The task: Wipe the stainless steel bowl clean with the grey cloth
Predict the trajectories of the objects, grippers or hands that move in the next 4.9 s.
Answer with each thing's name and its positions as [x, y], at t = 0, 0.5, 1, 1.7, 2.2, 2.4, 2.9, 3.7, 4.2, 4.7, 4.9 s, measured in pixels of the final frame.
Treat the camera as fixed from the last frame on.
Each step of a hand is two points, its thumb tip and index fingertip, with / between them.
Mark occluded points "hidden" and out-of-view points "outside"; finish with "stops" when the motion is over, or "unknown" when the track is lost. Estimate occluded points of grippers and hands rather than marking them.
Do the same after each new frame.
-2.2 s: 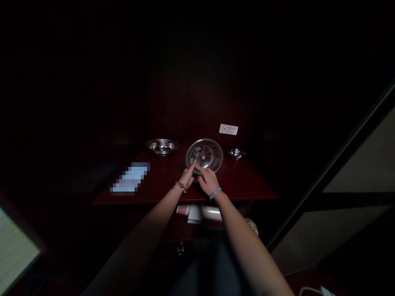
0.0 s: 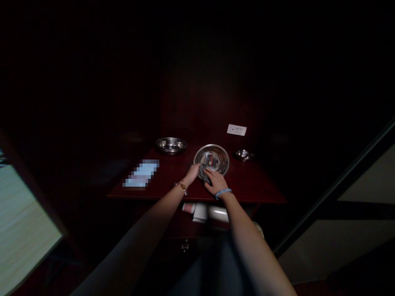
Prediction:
grey cloth: [204, 173] [204, 175] [206, 175] [220, 174] [216, 177] stops
right hand: [205, 184]/[203, 171] [204, 184]/[202, 172] [204, 180]/[203, 171] [213, 176]/[215, 171] [212, 181]/[213, 169] [211, 181]/[212, 171] [210, 180]/[212, 169] stops

